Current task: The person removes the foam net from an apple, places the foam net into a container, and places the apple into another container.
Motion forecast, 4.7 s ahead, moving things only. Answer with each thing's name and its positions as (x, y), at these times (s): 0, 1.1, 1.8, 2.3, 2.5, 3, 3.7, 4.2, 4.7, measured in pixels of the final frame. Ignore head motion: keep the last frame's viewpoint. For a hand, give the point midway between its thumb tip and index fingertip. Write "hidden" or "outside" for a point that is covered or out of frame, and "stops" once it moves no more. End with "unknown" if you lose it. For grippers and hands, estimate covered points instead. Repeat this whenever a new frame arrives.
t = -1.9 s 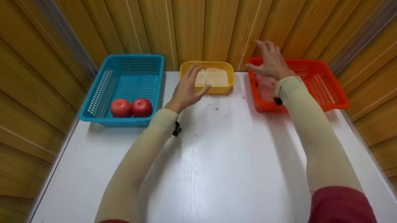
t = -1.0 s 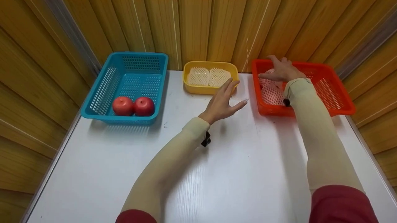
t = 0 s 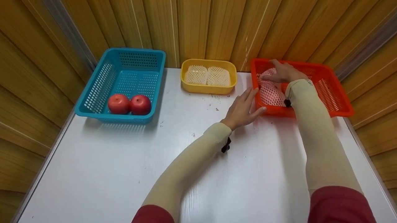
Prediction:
red apple: (269, 76) (269, 76) (267, 80) (268, 79) (269, 77) (274, 72) (278, 68) (278, 66) (281, 65)
white foam net: (269, 76) (269, 76) (266, 79) (267, 78) (268, 77) (273, 71) (278, 68) (277, 65) (280, 64)
left hand: (266, 100) (268, 102) (268, 102) (268, 102) (268, 102) (268, 102) (268, 102) (266, 99) (254, 96)
right hand: (269, 72) (266, 79) (268, 80) (270, 80) (270, 80) (274, 72) (280, 69) stops

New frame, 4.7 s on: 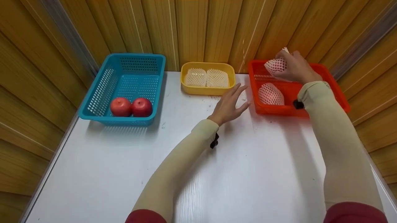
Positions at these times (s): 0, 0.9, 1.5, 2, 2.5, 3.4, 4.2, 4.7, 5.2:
red apple: (277, 66) (274, 66) (269, 70) (264, 73) (258, 76) (237, 87) (220, 94) (212, 100) (207, 104)
white foam net: (276, 65) (272, 64) (268, 68) (263, 72) (257, 75) (236, 85) (219, 93) (211, 99) (206, 102)
left hand: (252, 97) (226, 92) (211, 91) unknown
right hand: (278, 69) (273, 68) (269, 73) (262, 78) (257, 81) (236, 92) (219, 100) (209, 105) (206, 108)

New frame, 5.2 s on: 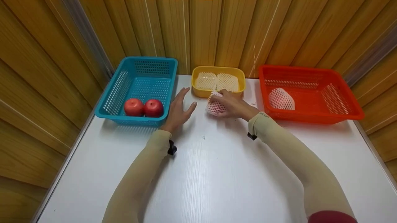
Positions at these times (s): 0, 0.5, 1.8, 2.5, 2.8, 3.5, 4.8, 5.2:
right hand: (215, 111) (212, 112) (213, 111) (221, 103) (225, 104) (228, 106) (234, 110) (235, 111)

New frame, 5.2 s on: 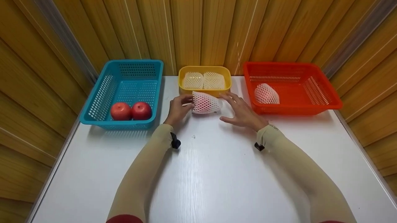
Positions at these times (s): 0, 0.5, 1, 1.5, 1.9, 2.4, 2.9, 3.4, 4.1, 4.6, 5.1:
red apple: (202, 103) (205, 105) (204, 103) (203, 105) (202, 105) (200, 106) (198, 108) (197, 108) (193, 113) (195, 117) (188, 118)
white foam net: (205, 103) (208, 104) (209, 103) (210, 105) (209, 105) (208, 106) (205, 107) (203, 108) (204, 109) (206, 98) (206, 86)
left hand: (198, 102) (201, 103) (203, 104) (202, 105) (203, 106) (202, 108) (201, 109) (200, 111) (199, 114) (201, 119) (194, 120)

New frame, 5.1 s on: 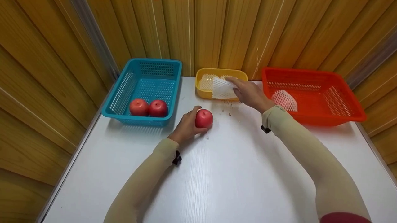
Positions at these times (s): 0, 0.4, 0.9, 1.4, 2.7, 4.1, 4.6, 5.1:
white foam net: (223, 88) (222, 83) (224, 77) (226, 72) (230, 80) stops
right hand: (231, 88) (229, 83) (232, 79) (235, 72) (235, 84) (231, 90) (228, 91) (222, 96)

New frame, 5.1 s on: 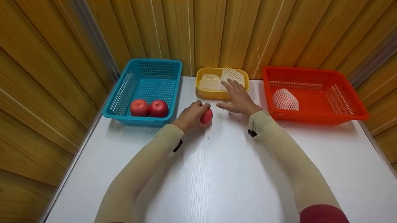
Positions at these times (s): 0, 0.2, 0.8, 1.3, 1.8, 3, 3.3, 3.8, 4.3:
red apple: (205, 116) (204, 113) (196, 99) (176, 86) (159, 82) (145, 83) (146, 85) (149, 89) (150, 94)
left hand: (212, 119) (211, 116) (202, 102) (182, 89) (164, 84) (149, 84) (150, 85) (154, 89) (153, 93)
right hand: (223, 96) (220, 97) (212, 98) unknown

